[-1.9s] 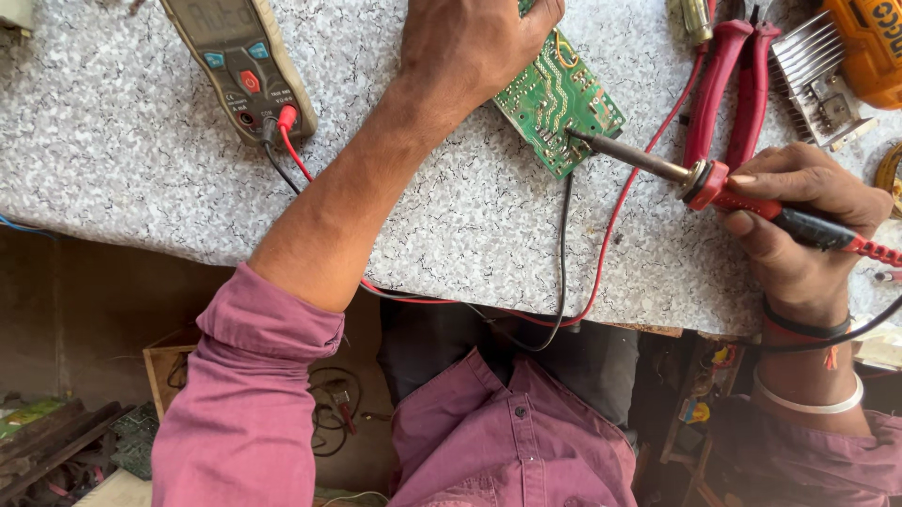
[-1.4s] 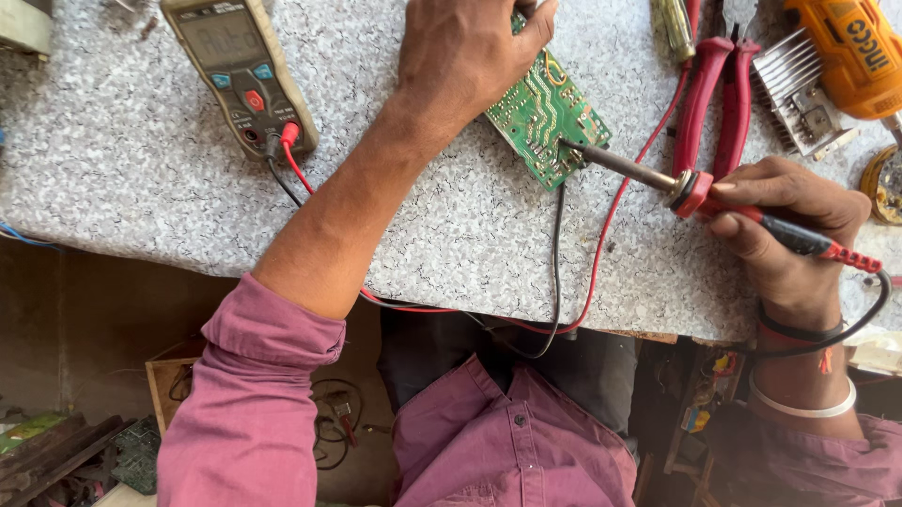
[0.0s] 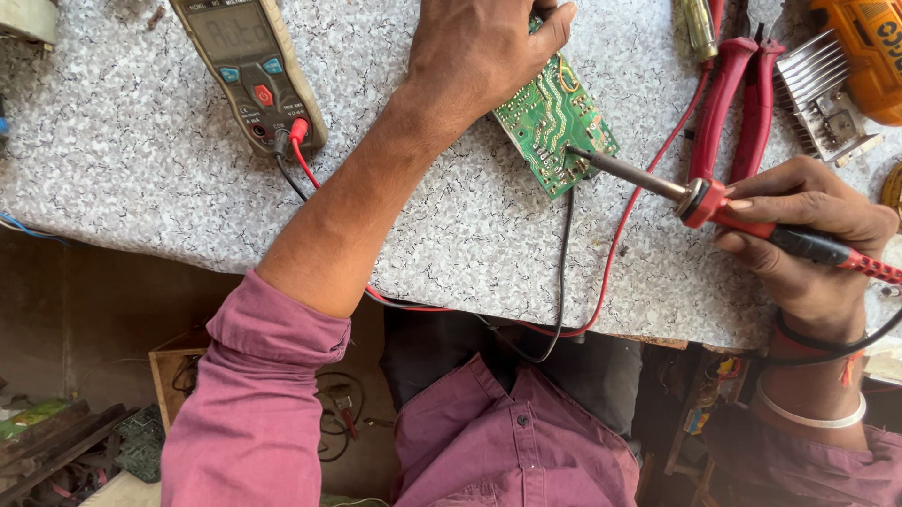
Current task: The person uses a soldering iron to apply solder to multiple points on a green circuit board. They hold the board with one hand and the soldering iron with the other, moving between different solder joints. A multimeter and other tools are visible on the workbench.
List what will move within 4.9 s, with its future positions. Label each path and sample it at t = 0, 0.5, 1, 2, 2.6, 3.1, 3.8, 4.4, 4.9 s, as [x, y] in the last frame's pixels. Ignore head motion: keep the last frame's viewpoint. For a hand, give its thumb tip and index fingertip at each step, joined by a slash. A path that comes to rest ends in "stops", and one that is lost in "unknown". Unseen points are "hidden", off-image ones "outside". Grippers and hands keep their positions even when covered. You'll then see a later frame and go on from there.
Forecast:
green circuit board: hidden [546, 113] [544, 122] [541, 141] stops
red and black soldering iron: [712, 206] [712, 204] [711, 206] [716, 212] [720, 197] [715, 205] [699, 206] [734, 196] [720, 203]
right hand: [714, 238]/[733, 212] [717, 237]/[733, 213] [715, 239]/[730, 214] [733, 246]/[738, 215] [751, 232]/[751, 204] [742, 238]/[738, 211] [729, 239]/[725, 204] [756, 234]/[759, 200] [749, 236]/[744, 207]

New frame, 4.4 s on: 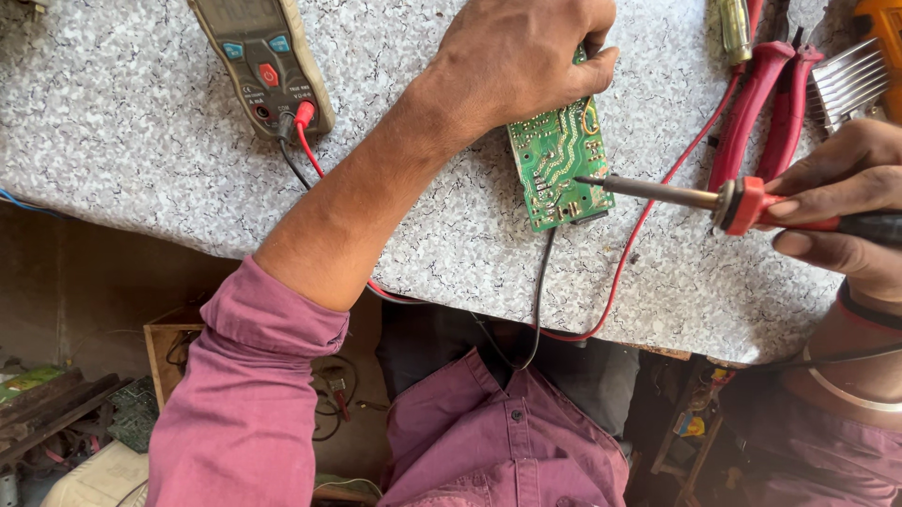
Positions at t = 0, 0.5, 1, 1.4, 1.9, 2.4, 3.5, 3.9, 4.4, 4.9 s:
red and black soldering iron: [751, 207] [735, 214] [733, 214] [728, 213] [729, 208] [744, 196] [737, 189] [754, 182] [746, 160] [746, 157]
left hand: [613, 58]/[577, 46] [612, 56]/[576, 47] [606, 47]/[574, 41] [604, 48]/[573, 42] [598, 47]/[571, 43] [599, 49]/[572, 42] [601, 50]/[570, 44] stops
right hand: [770, 247]/[777, 213] [763, 249]/[762, 219] [756, 250]/[757, 214] [755, 249]/[752, 212] [751, 237]/[749, 201] [764, 221]/[767, 191] [767, 210]/[762, 186] [795, 181]/[776, 169] [811, 126]/[769, 149] [824, 111]/[766, 147]

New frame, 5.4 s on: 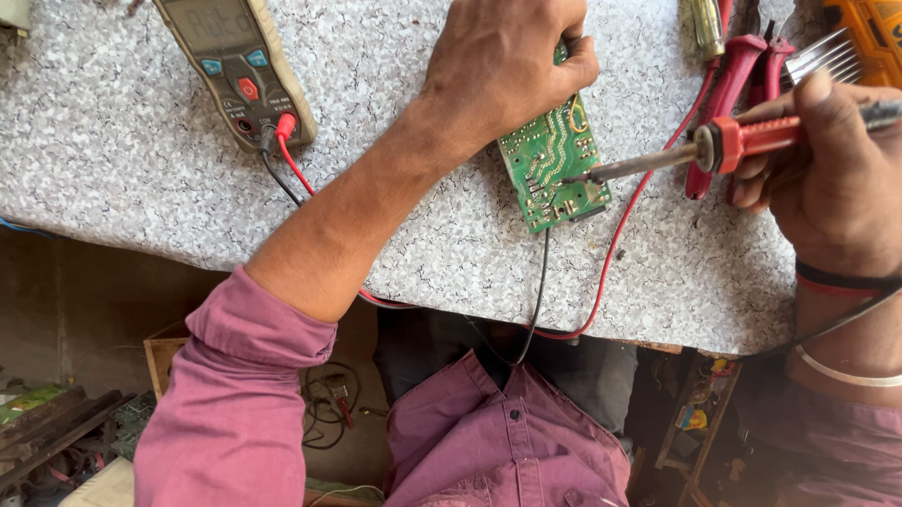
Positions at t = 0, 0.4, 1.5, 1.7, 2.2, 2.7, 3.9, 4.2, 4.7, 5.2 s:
red and black soldering iron: [731, 144] [731, 143] [726, 184] [714, 188] [714, 197] [710, 200] [719, 191] [732, 173] [732, 149] [749, 158]
left hand: [588, 46]/[555, 45] [590, 40]/[560, 43] [585, 41]/[553, 39] [571, 39]/[542, 37] [567, 40]/[534, 42] [567, 42]/[535, 43] [572, 40]/[540, 43] [582, 36]/[550, 39] [583, 32]/[552, 41] [594, 16]/[556, 18]
right hand: [821, 90]/[755, 143] [822, 86]/[749, 138] [756, 188]/[742, 170] [738, 193]/[739, 176] [738, 218]/[741, 184] [736, 218]/[740, 186] [754, 198]/[744, 173] [785, 148]/[753, 161] [796, 104]/[751, 151] [820, 117]/[776, 164]

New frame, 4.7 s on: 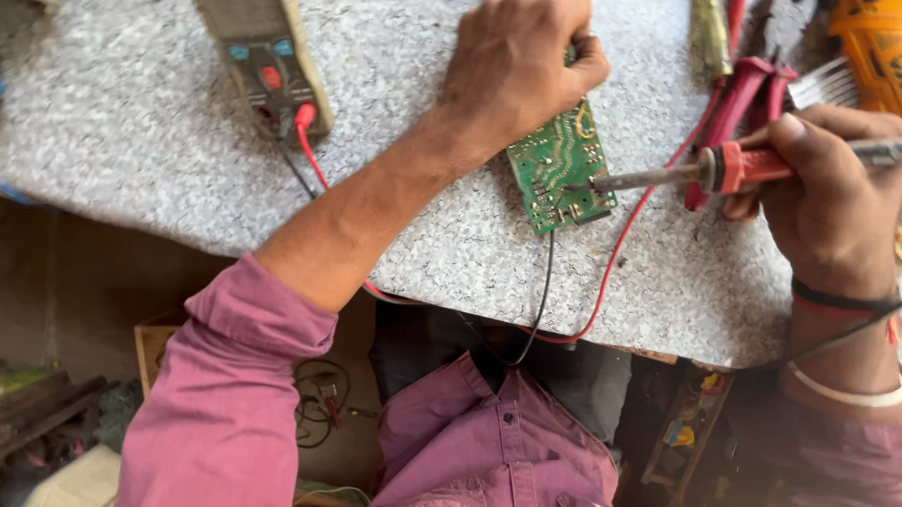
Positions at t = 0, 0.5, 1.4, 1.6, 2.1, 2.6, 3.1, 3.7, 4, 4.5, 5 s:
red and black soldering iron: [733, 166] [749, 176] [750, 165] [746, 167] [740, 163] [742, 171] [743, 180] [739, 171] [737, 177] [734, 199] [739, 210]
left hand: [595, 46]/[564, 53] [606, 31]/[569, 31] stops
right hand: [796, 126]/[751, 170] [818, 141]/[775, 184] [808, 119]/[767, 160] [810, 122]/[770, 158] [797, 120]/[762, 156] [802, 133]/[772, 178] [805, 140]/[772, 179] [803, 128]/[757, 160] [800, 135]/[757, 175] [778, 201]/[757, 187] [767, 228]/[764, 198]

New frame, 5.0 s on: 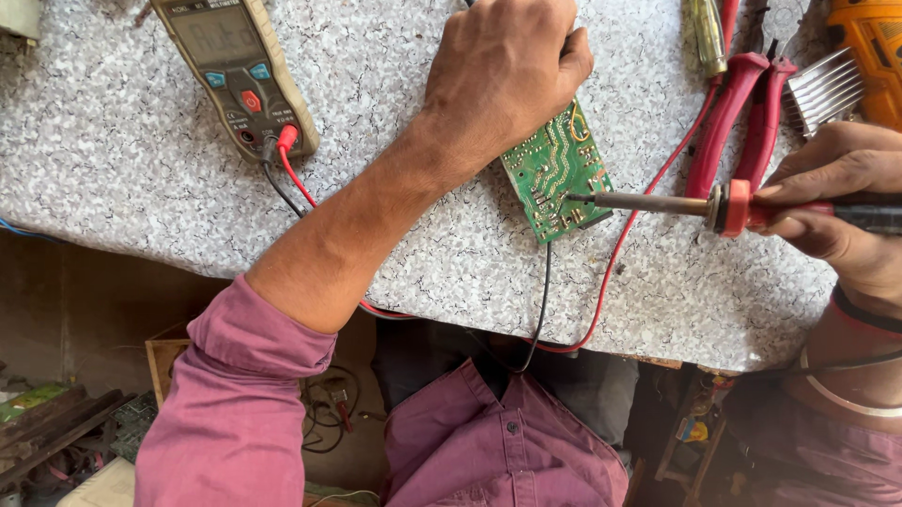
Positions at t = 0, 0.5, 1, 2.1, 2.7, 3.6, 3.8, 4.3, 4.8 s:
red and black soldering iron: [741, 208] [732, 211] [729, 213] [735, 207] [724, 213] [724, 208] [730, 194] [715, 199] [709, 211]
left hand: [583, 30]/[552, 31] [585, 30]/[554, 32] [585, 31]/[553, 33] [585, 34]/[548, 44] [589, 42]/[552, 48] [589, 39]/[552, 49] [589, 47]/[554, 57] stops
right hand: [771, 228]/[768, 195] [767, 233]/[762, 196] [763, 239]/[757, 201] [762, 228]/[766, 198] [752, 234]/[749, 197] [755, 213]/[748, 193] [762, 201]/[757, 183] [739, 209]/[740, 186] [729, 240]/[727, 204]

